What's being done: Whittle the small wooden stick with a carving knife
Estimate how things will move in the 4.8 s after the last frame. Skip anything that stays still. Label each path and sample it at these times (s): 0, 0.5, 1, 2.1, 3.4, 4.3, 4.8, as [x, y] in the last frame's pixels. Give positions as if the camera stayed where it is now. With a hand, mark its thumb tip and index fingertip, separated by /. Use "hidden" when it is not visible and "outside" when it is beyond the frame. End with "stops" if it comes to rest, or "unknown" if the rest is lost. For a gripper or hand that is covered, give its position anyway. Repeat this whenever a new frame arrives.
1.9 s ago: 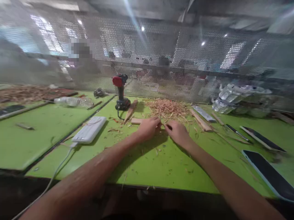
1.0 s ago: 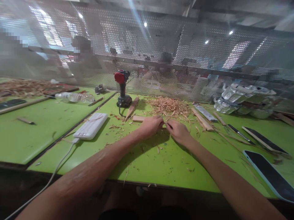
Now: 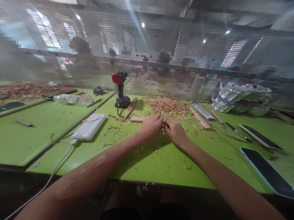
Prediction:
left hand: [163, 122]/[161, 124] [159, 120]/[160, 117] [159, 119]/[159, 121] [151, 115]/[154, 116] [158, 118]/[155, 121] [157, 116]/[158, 115] [157, 117]/[159, 116]
right hand: [165, 123]/[163, 128] [167, 121]/[166, 124] [166, 122]/[165, 126] [161, 125]/[160, 127] [159, 116]/[161, 117] [159, 117]/[161, 119] [159, 118]/[160, 119]

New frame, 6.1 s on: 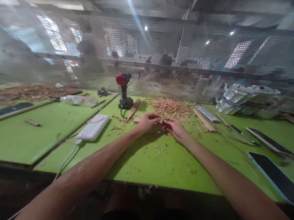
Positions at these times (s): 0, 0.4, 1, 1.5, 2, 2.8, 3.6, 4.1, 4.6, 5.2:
carving knife: hidden hidden hidden hidden hidden hidden hidden hidden [181, 133] [171, 126]
small thin wooden stick: [161, 120] [161, 120] [158, 121] [159, 120] [161, 121] [161, 120] hidden hidden [151, 117] [153, 117]
flat rectangular wooden block: [147, 121] [147, 121] [147, 121] [147, 121] [147, 121] [147, 121] [150, 122] [153, 121] stops
left hand: [161, 119]/[161, 118] [161, 120]/[161, 120] [159, 118]/[159, 118] [160, 118]/[160, 116] [161, 121]/[161, 115] [160, 119]/[161, 116] [151, 114]/[153, 111] [151, 117]/[152, 114] stops
right hand: [163, 122]/[163, 121] [163, 122]/[163, 121] [161, 124]/[159, 114] [162, 122]/[160, 115] [161, 122]/[161, 115] [164, 120]/[164, 113] [162, 125]/[160, 121] [164, 123]/[161, 119] [176, 121]/[173, 121] [172, 116]/[171, 118]

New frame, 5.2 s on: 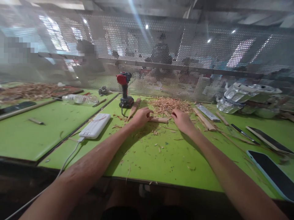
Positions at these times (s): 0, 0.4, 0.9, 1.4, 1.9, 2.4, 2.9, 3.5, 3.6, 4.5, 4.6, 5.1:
carving knife: [171, 125] [164, 121] stops
small thin wooden stick: [153, 116] [157, 116] [158, 118] [160, 119] [160, 119] [158, 119] [156, 117] stops
left hand: [152, 116]/[153, 114] [155, 119]/[157, 116] [157, 119]/[157, 118] [156, 116]/[157, 116] [157, 118]/[156, 119] [157, 120]/[155, 117] [155, 118]/[155, 115] stops
right hand: [172, 115]/[171, 116] [166, 121]/[164, 123] [165, 123]/[163, 124] [165, 121]/[164, 123] [165, 124]/[164, 127] [164, 125]/[163, 127] [165, 121]/[167, 124] [163, 122]/[165, 125] stops

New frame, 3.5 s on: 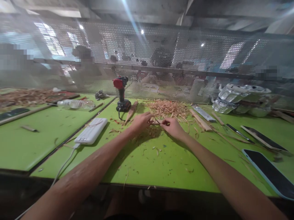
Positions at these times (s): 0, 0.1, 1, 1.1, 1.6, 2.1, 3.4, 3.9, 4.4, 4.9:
carving knife: [161, 123] [161, 123] [160, 124] [160, 124] [161, 123] [163, 124] [166, 122] [169, 124] [171, 129] [171, 129]
small thin wooden stick: [153, 119] [153, 119] [154, 119] [154, 119] [154, 118] [156, 120] [154, 119] [158, 119] [159, 121] [159, 122]
left hand: [152, 121]/[154, 118] [152, 121]/[154, 118] [152, 120]/[154, 117] [152, 120]/[154, 117] [152, 122]/[154, 118] [153, 123]/[155, 122] [149, 119]/[153, 118] [155, 119]/[157, 118] [157, 122]/[159, 122] [157, 122]/[159, 121]
right hand: [160, 125]/[162, 127] [160, 125]/[161, 127] [160, 125]/[160, 128] [160, 125]/[160, 128] [161, 125]/[161, 128] [163, 124]/[163, 127] [161, 122]/[161, 122] [160, 119]/[161, 119] [159, 119]/[162, 121] [159, 120]/[162, 121]

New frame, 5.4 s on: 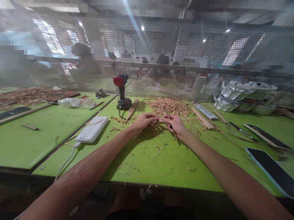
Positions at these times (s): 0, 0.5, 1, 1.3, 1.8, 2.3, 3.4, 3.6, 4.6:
left hand: [158, 119]/[159, 120] [159, 120]/[158, 121] [158, 115]/[155, 117] [159, 113]/[155, 114] [152, 113]/[151, 109] [163, 117]/[162, 117] [163, 120]/[160, 119] [163, 120]/[160, 119] [163, 119]/[165, 116]

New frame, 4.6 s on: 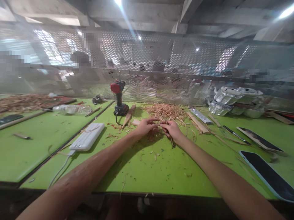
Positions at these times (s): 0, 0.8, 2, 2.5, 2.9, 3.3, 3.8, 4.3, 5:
carving knife: [170, 134] [171, 129] [171, 129] [170, 130] [167, 131] [167, 128] stops
small thin wooden stick: [159, 125] [159, 125] [157, 121] [156, 120] [154, 119] [154, 120] [155, 124] stops
left hand: [159, 125]/[161, 121] [156, 123]/[158, 123] [157, 118]/[155, 121] [155, 118]/[153, 119] [154, 119]/[152, 119] [155, 121]/[152, 121] [154, 122]/[152, 122] [157, 124]/[151, 122] [156, 125]/[152, 123]

